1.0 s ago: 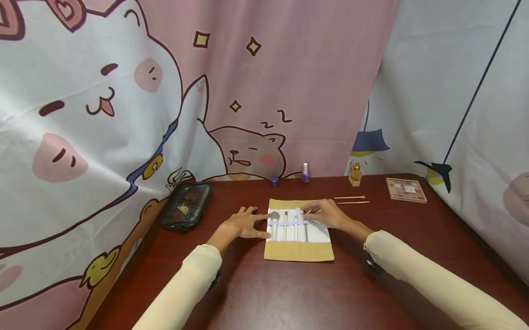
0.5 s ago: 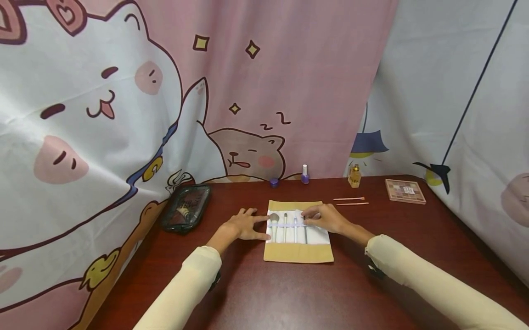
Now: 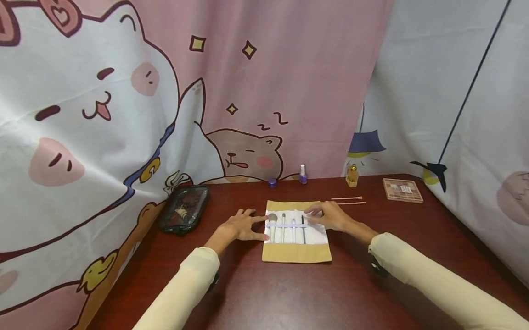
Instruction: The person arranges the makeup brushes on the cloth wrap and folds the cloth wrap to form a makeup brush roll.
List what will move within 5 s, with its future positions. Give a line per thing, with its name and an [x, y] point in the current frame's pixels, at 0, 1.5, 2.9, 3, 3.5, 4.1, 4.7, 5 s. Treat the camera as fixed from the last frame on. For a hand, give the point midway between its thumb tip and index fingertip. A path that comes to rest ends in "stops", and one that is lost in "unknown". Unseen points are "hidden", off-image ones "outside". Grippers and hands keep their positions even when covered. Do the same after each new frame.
thin pink makeup brush: [351, 203] [351, 203] [350, 201] [349, 199] [346, 198] [330, 196] [314, 206] [311, 208]
right hand: [313, 217] [370, 202] [371, 199] [371, 197] [363, 187] [339, 183] [318, 191] [315, 193]

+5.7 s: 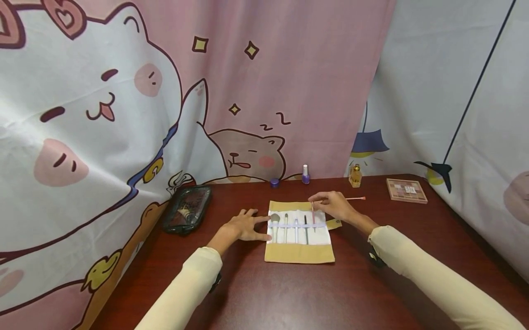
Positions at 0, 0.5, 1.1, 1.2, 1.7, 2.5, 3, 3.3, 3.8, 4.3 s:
thin pink makeup brush: [313, 217] [315, 228] stops
right hand: [317, 203] [318, 214] [319, 221] [319, 221] [324, 217] [362, 193] [367, 195] [366, 198] [366, 202] [365, 208]

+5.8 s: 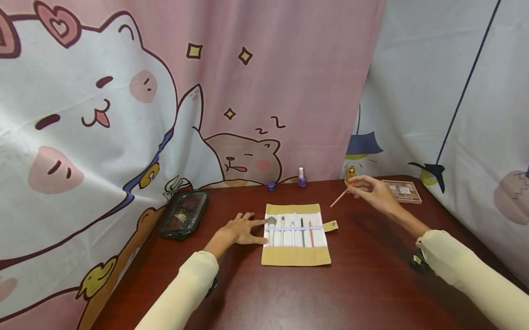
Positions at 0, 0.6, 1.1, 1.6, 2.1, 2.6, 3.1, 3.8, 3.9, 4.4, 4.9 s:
thin pink makeup brush: [311, 234] [311, 234] [311, 234] [311, 234] [311, 234] [311, 234] [311, 234] [311, 234] [311, 234] [311, 234] [312, 222]
thin pink makeup brush: [341, 196] [327, 201] [319, 209] [316, 217] [318, 229] [319, 233] [320, 234] [320, 234] [320, 234] [320, 234] [317, 220]
right hand: [356, 186] [334, 187] [323, 196] [320, 202] [320, 217] [321, 227] [322, 230] [320, 232] [318, 240] [322, 263] [337, 241]

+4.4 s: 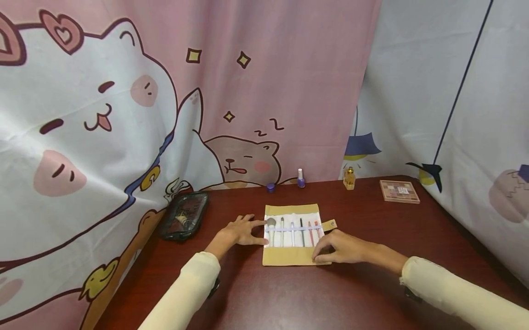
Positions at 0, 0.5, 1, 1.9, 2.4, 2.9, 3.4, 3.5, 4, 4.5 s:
yellow cloth brush wrap with white lining: [295, 235] [295, 233] [300, 232] [301, 231] [304, 236] [306, 237] [305, 238] [305, 238] [302, 236] [300, 234]
thin dark green makeup brush: [303, 232] [303, 225] [301, 221] [301, 222] hidden hidden hidden hidden hidden hidden
thin pink makeup brush: [311, 234] [310, 222] [305, 216] [305, 227] [305, 227] [305, 227] [305, 227] [305, 227] hidden hidden
thin pink makeup brush: [318, 231] [315, 220] [306, 211] [305, 222] [305, 222] [305, 222] [305, 222] [305, 222] hidden hidden
left hand: [273, 233] [271, 242] [284, 258] [274, 247] [278, 236] [278, 237] [291, 250] [290, 251] [287, 233] [286, 228]
right hand: [321, 262] [335, 241] [336, 224] [333, 252] [337, 233] [334, 233] [329, 246] [329, 248] [324, 231] [319, 225]

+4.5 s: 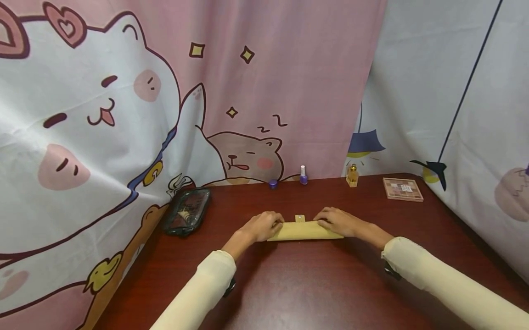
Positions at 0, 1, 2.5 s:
left hand: [289, 225] [304, 218] [306, 223]
right hand: [322, 222] [309, 225] [308, 223]

